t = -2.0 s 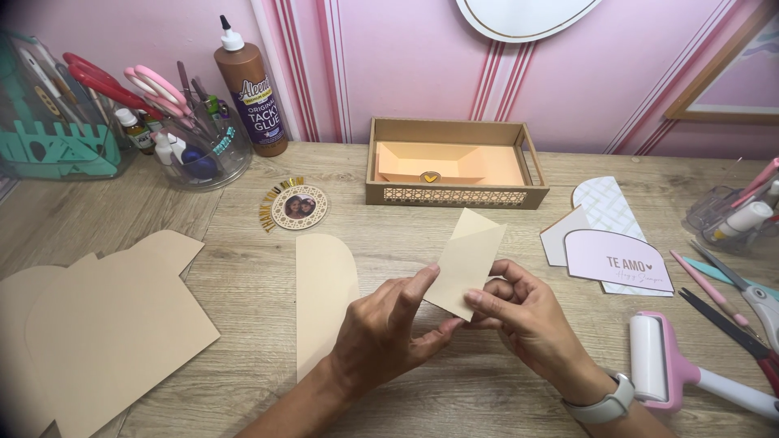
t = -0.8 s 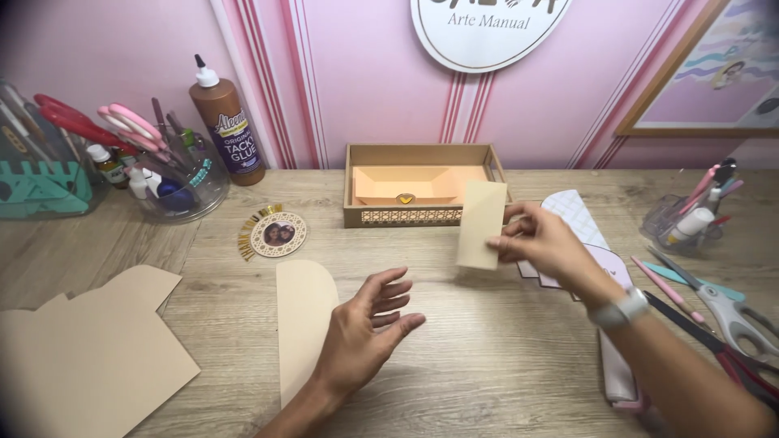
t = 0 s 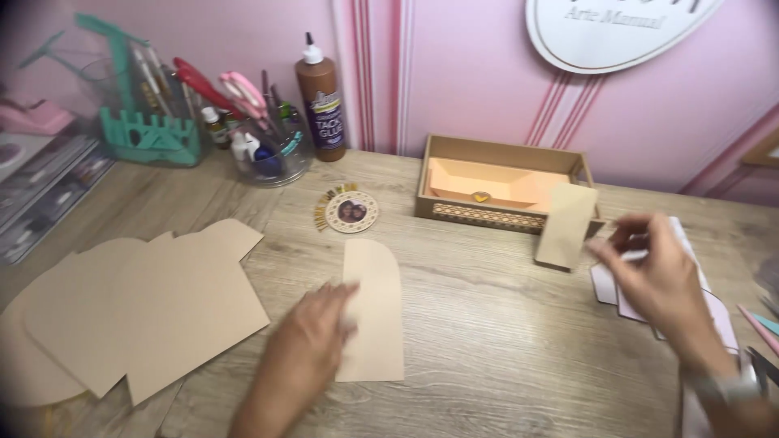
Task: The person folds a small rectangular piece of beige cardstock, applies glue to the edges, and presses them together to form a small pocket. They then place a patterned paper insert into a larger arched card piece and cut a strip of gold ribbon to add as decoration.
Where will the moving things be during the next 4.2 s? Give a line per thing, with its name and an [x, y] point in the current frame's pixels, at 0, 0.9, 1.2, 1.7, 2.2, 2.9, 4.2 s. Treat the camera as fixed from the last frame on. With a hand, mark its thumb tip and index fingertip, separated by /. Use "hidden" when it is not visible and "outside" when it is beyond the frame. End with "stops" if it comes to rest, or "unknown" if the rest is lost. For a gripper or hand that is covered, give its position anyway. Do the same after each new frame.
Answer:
narrow beige half-arch card: [371, 311] [438, 346] [458, 350] [476, 359] stops
white patterned half-arch paper with gold edge: [684, 249] [684, 249] [684, 249] [684, 249] [684, 249] [684, 249] [747, 222]
pink TE AMO card: [712, 319] [712, 319] [712, 319] [712, 319] [712, 319] [676, 301] [673, 301]
left hand: [353, 330]/[358, 285] [406, 377]/[403, 343] [424, 378]/[435, 335] [446, 382]/[448, 347] [445, 382]/[452, 349] [444, 387]/[452, 353] [445, 389]/[452, 355]
right hand: [586, 251]/[608, 237] [467, 371]/[475, 320] [561, 387]/[568, 349] [680, 416]/[675, 376] [722, 429]/[705, 382] [698, 295]/[713, 273] [757, 232]/[777, 232]

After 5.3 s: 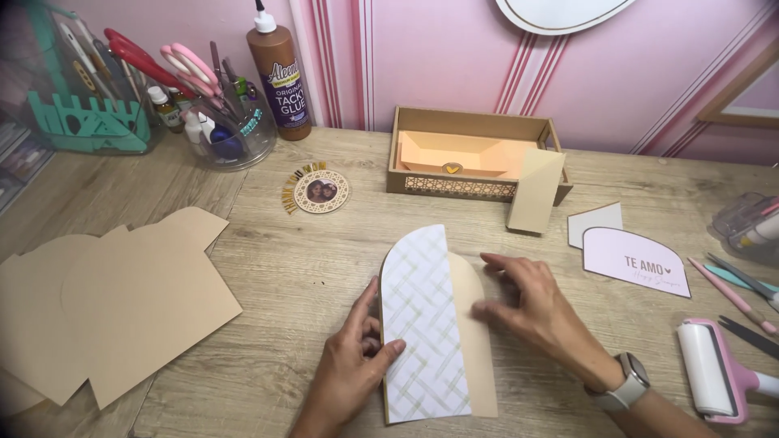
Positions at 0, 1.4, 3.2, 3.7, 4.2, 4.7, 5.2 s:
narrow beige half-arch card: [476, 338] [503, 343] [522, 313] stops
white patterned half-arch paper with gold edge: [424, 326] [400, 318] [467, 341] [516, 292] [407, 327] stops
large beige arched card: [148, 310] [148, 310] [253, 316] [418, 323] [450, 301] stops
left hand: [401, 343]/[375, 278] [376, 327]/[369, 281] [271, 379]/[294, 345] [440, 403]/[446, 390] [366, 374]/[384, 344] [375, 380]/[380, 338] [377, 395]/[377, 333]
right hand: [475, 309]/[485, 258] [526, 353]/[518, 311] [572, 313]/[563, 294] [589, 353]/[566, 323] [448, 390]/[427, 364] stops

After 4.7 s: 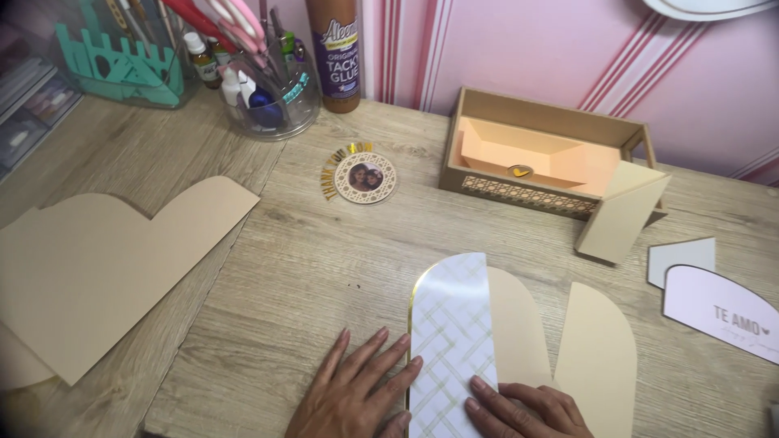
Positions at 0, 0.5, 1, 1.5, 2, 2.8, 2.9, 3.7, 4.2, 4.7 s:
white patterned half-arch paper with gold edge: [453, 350] [448, 359] [450, 368] [452, 376] [457, 375] [465, 386] [469, 386] [484, 354] [486, 331] [479, 363]
large foam tape roll with yellow backing: [17, 363] [17, 363] [17, 363] [17, 363] [17, 363] [17, 363] [17, 363] [17, 363] [17, 363] outside
left hand: [409, 409]/[420, 363] [411, 430]/[419, 361] [415, 432]/[421, 362] outside/[424, 366] outside/[424, 369] outside/[426, 351] outside/[426, 350] [268, 346]/[269, 298] outside [2, 304]/outside
right hand: [491, 428]/[470, 397] outside/[470, 399] outside/[490, 385] outside/[487, 387] outside/[489, 389] [503, 421]/[500, 355] [501, 417]/[501, 351] [521, 395]/[511, 359] [523, 353]/[505, 328] [502, 403]/[494, 372]

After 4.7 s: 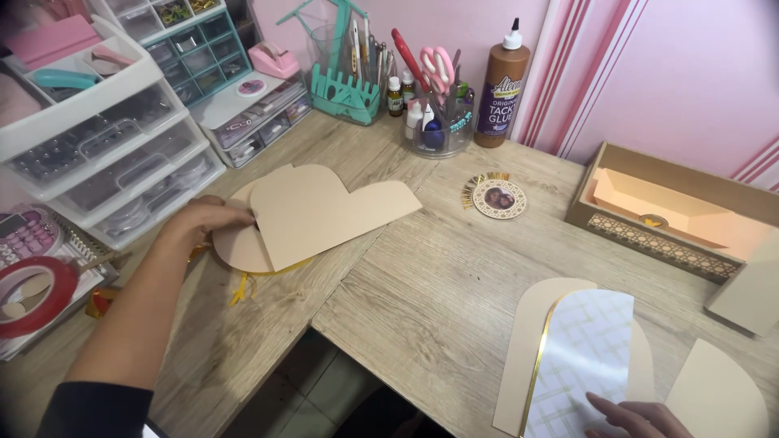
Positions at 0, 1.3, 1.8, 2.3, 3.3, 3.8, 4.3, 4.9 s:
white patterned half-arch paper with gold edge: [581, 371] [585, 380] [566, 382] stops
large foam tape roll with yellow backing: [243, 237] hidden [476, 425] [474, 382] [528, 347] [285, 377] outside [304, 433]
right hand: [593, 433]/[592, 396] outside/[595, 408] outside/[571, 435] outside/[571, 425] [633, 401]/[626, 369] outside/[362, 416] outside [326, 407]/[329, 394]

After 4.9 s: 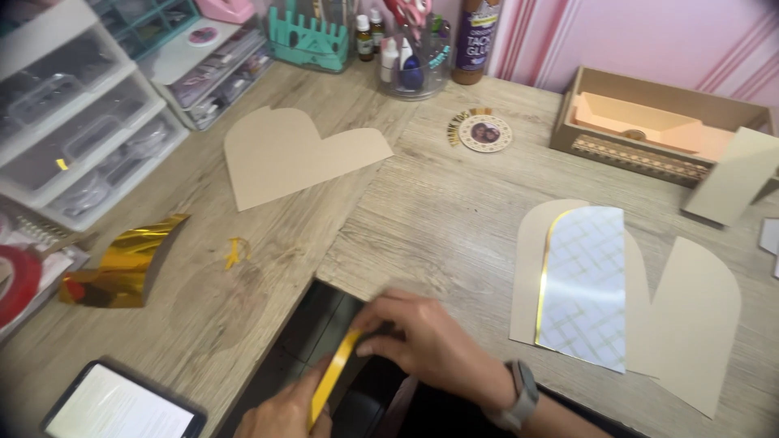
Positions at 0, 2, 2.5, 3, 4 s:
large foam tape roll with yellow backing: [332, 377] hidden hidden [295, 368] [341, 346]
right hand: [355, 345]/[356, 333] outside unknown

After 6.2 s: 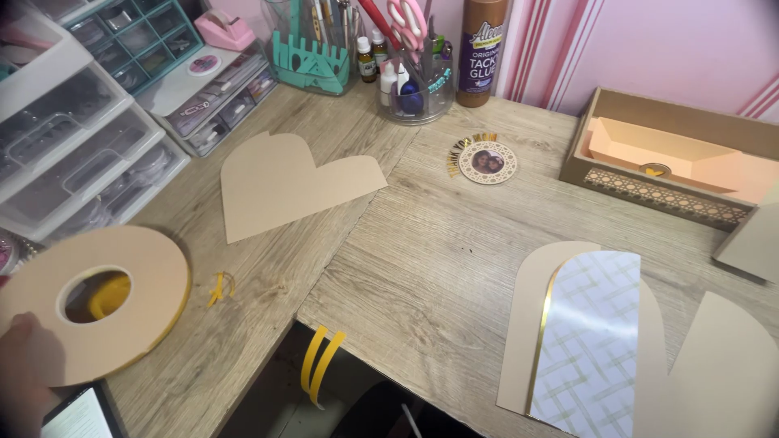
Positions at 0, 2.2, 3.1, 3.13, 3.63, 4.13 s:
large foam tape roll with yellow backing: [95, 298] [147, 341] stops
short yellow tape strip: hidden outside outside outside outside [536, 358]
left hand: [28, 316]/[29, 310] outside outside outside outside [537, 434]/[519, 347]

